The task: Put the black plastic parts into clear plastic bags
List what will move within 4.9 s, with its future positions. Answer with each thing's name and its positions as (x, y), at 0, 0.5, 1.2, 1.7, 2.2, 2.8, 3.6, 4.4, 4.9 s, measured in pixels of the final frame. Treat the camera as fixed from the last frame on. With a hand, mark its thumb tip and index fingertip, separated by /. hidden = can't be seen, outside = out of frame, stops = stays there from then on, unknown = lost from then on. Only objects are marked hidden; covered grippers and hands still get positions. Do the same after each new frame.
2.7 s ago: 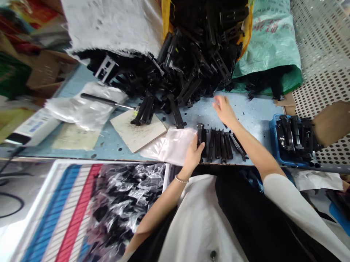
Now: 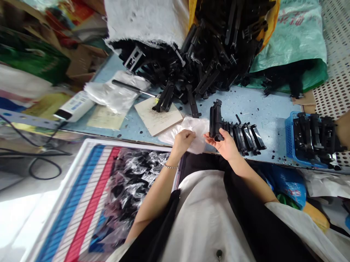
pair of black plastic parts: (215, 121) (222, 117) (212, 137) (197, 135) hidden hidden hidden hidden hidden
pair of black plastic parts: (227, 130) (227, 130) (227, 130) (227, 130) (223, 133) (221, 120) (207, 149) (129, 167) (112, 157)
pair of black plastic parts: (237, 138) (237, 138) (237, 138) (237, 138) (237, 138) (237, 138) (237, 138) (230, 134) (232, 135)
clear plastic bag: hidden hidden hidden hidden (194, 134) (196, 134) (197, 134) (134, 169) (116, 157)
left hand: (194, 134)/(195, 138) (200, 134)/(200, 136) (186, 133)/(193, 121) (202, 156)/(211, 140) unknown
right hand: (219, 128)/(212, 132) (224, 124)/(219, 127) (220, 139)/(211, 147) (199, 149)/(198, 144) (224, 145)/(226, 138) (221, 133)/(219, 133) (216, 155)/(213, 158) (223, 145)/(225, 144) (232, 144)/(233, 137)

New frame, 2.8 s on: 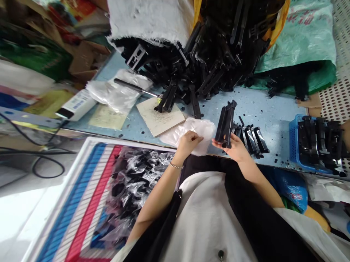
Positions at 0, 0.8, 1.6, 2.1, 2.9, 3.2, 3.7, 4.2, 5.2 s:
pair of black plastic parts: (225, 124) (210, 152) (130, 170) (114, 158) hidden hidden hidden hidden hidden
pair of black plastic parts: (238, 135) (238, 135) (234, 137) (235, 137) (219, 146) (209, 137) (151, 161) (87, 172) hidden
clear plastic bag: (198, 135) (199, 136) (136, 171) (117, 158) hidden hidden hidden hidden hidden
clear plastic bag: hidden hidden (198, 136) (198, 132) (201, 138) (205, 134) (160, 159) (96, 172) hidden
clear plastic bag: hidden hidden hidden hidden hidden hidden (194, 136) (194, 136) (203, 137)
left hand: (201, 138)/(199, 141) (189, 138)/(197, 125) (142, 167)/(142, 160) (205, 140)/(204, 142) (192, 136)/(199, 126) (211, 157)/(219, 145) (155, 161)/(155, 152) (96, 170)/(91, 169) (202, 139)/(201, 140)
right hand: (224, 137)/(222, 136) (218, 159)/(215, 161) (226, 148)/(227, 147) (235, 146)/(235, 140) (222, 153)/(219, 155) (210, 146)/(210, 148) (206, 157)/(201, 146) (203, 153)/(200, 144) (213, 138)/(214, 144)

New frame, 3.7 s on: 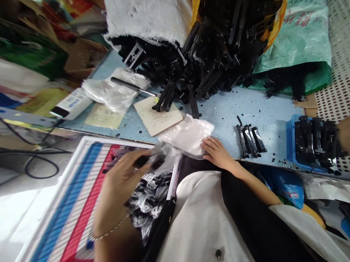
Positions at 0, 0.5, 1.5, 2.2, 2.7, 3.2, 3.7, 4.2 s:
pair of black plastic parts: (149, 159) (84, 171) hidden hidden hidden hidden hidden hidden
pair of black plastic parts: (245, 140) (245, 140) (245, 140) (237, 142) (216, 143) hidden hidden hidden
pair of black plastic parts: (258, 139) (258, 139) (258, 139) (258, 139) (258, 139) (256, 139) (228, 133) (212, 119)
clear plastic bag: (157, 158) (93, 171) hidden hidden hidden hidden hidden hidden
clear plastic bag: (191, 135) (191, 135) (201, 136) (210, 142) (212, 140) hidden hidden hidden
left hand: (153, 160)/(153, 151) (93, 170)/(87, 168) (201, 138)/(199, 140) (204, 143)/(209, 138) (214, 162)/(224, 148) unknown
right hand: (204, 156)/(200, 146) (202, 153)/(198, 144) (211, 138)/(213, 143) (238, 151)/(235, 144) (217, 150)/(214, 148) (258, 141)/(261, 137) (230, 139)/(229, 140) (214, 126)/(213, 129)

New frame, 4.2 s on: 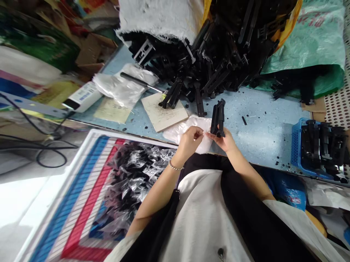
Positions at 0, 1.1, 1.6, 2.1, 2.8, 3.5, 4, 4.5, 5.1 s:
pair of black plastic parts: (218, 119) (220, 152) (187, 139) hidden hidden hidden hidden hidden hidden
clear plastic bag: (200, 135) (208, 134) (185, 133) hidden hidden hidden hidden hidden hidden
stack of clear plastic bags: (186, 132) (186, 132) (186, 132) (187, 133) (189, 133) (197, 133) (197, 129) stops
black plastic part: hidden hidden hidden hidden hidden (218, 104) (236, 134) (225, 127) (242, 141)
black plastic part: hidden hidden hidden hidden hidden hidden (240, 97) (240, 97) (237, 124)
left hand: (200, 136)/(203, 136) (202, 144)/(213, 130) (192, 149)/(193, 143) unknown
right hand: (219, 126)/(218, 128) (222, 154)/(220, 156) (212, 138)/(205, 136) (185, 141)/(182, 135) (189, 130)/(187, 128) (220, 110)/(221, 106) (241, 122)/(242, 123) (237, 130)/(234, 133) (250, 123)/(246, 120)

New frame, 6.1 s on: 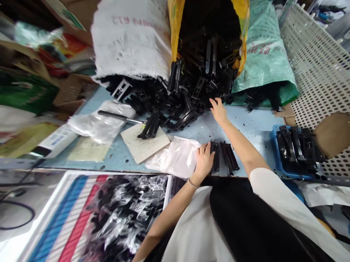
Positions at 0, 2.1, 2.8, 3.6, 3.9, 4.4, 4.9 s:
black plastic part: hidden hidden (211, 156) (201, 153) (191, 153) (204, 157) hidden
black plastic part: hidden hidden (209, 133) (209, 133) (209, 133) (214, 127) (208, 145)
left hand: (212, 152)/(210, 144) (211, 150)/(209, 143) (213, 146)/(215, 152) (202, 141)/(208, 143) (194, 147)/(188, 143) (202, 149)/(204, 146) (210, 145)/(212, 143)

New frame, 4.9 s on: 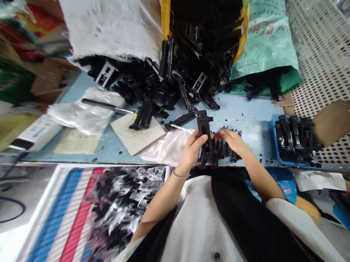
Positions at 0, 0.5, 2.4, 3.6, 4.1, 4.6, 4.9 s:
black plastic part: (205, 132) (194, 142) hidden hidden hidden hidden hidden
pair of black plastic parts: hidden hidden hidden (221, 140) (201, 140) (234, 150) (222, 160)
clear plastic bag: hidden hidden (175, 147) (184, 147) (182, 146) (204, 147) (206, 146)
left hand: (207, 135)/(209, 133) (198, 133)/(203, 135) unknown
right hand: (217, 132)/(213, 138) (204, 147)/(205, 145) (221, 150)/(220, 140) (223, 155)/(220, 153) (207, 152)/(205, 153) (238, 162)/(224, 163) (230, 164)/(218, 172)

